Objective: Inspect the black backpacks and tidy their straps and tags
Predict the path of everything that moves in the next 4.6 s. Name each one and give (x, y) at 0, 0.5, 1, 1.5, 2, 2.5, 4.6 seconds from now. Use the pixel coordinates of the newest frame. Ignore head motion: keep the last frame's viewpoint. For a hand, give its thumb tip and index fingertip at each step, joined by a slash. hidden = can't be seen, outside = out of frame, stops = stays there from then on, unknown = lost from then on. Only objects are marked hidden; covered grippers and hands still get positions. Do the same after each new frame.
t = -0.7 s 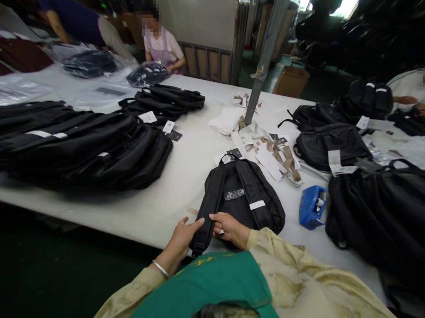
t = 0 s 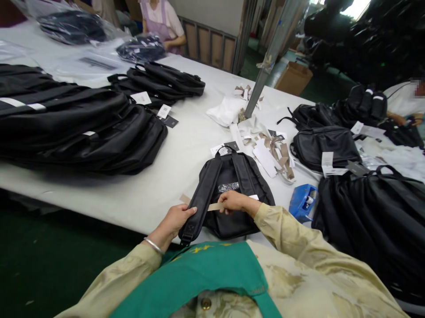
white and brown paper strip: (214, 207) (195, 205) (199, 205) (200, 204) (201, 206) (198, 203) (200, 203)
right hand: (224, 209)/(220, 209) (194, 203)/(192, 204) (190, 202)/(188, 204) (190, 202)/(188, 200) (191, 204)/(194, 204) (197, 207)/(195, 205) (280, 224)/(279, 227)

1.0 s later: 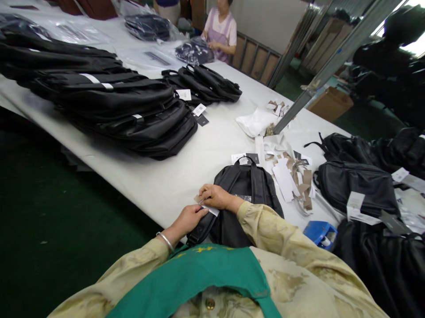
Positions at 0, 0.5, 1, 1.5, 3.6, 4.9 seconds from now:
right hand: (202, 203)/(199, 203) (202, 202)/(200, 200) (202, 205)/(205, 205) (207, 209)/(205, 207) (287, 257)/(285, 260) (214, 213)/(223, 220)

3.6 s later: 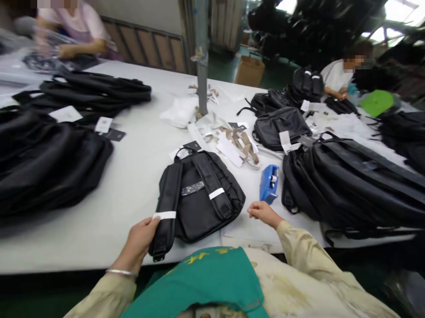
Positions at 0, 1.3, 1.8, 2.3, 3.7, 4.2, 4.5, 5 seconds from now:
black backpack: (198, 196) (198, 195) (200, 192) (199, 192) (188, 193) (188, 192) (186, 195) (187, 198)
white and brown paper strip: (165, 215) (168, 217) (166, 213) (173, 211) (165, 204) stops
left hand: (159, 219)/(160, 223) (161, 218)/(164, 227) (159, 217)/(162, 219) (168, 211)/(172, 213) (146, 232)/(151, 234) (168, 225)/(169, 219) (168, 228)/(170, 223) (156, 232)/(150, 234)
right hand: (249, 210)/(248, 213) (167, 219)/(180, 219) unknown

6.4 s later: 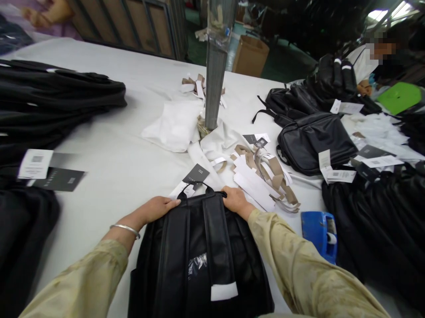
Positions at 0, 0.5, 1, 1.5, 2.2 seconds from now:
black backpack: (199, 261) (198, 257) (200, 271) (206, 261) (205, 252)
left hand: (182, 200)/(178, 208) (157, 234)/(158, 217) outside outside outside/(211, 296)
right hand: (220, 197)/(219, 194) (229, 238)/(226, 216) (234, 266)/(235, 245) (239, 287)/(241, 260) (224, 317)/(218, 278)

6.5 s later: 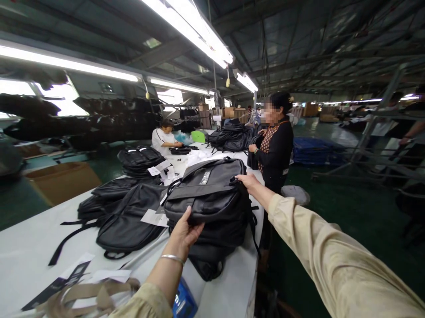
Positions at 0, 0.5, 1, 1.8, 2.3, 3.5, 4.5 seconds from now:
black backpack: (206, 190) (96, 287) hidden hidden hidden hidden hidden
left hand: (192, 207)/(194, 207) outside unknown

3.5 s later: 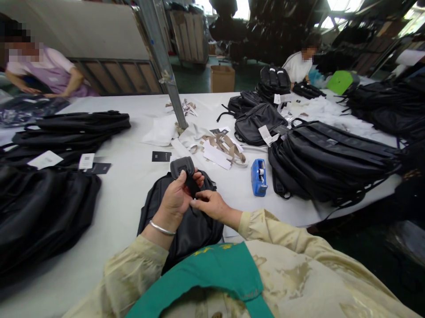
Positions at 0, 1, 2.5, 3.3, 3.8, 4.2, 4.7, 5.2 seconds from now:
black backpack: (181, 216) (183, 216) (179, 215) (178, 212) (178, 210) stops
white and brown paper strip: hidden hidden hidden hidden (234, 144) (234, 140) (234, 215) (240, 214)
left hand: (184, 170)/(194, 171) (171, 169)/(179, 168) (203, 231)/(204, 235) (203, 209)/(201, 208) unknown
right hand: (191, 204)/(193, 200) (202, 211)/(203, 217) (197, 213)/(194, 213) (210, 217)/(212, 211) (232, 158)/(231, 156) (239, 150)/(238, 154) (230, 202)/(227, 196) (238, 217)/(238, 218)

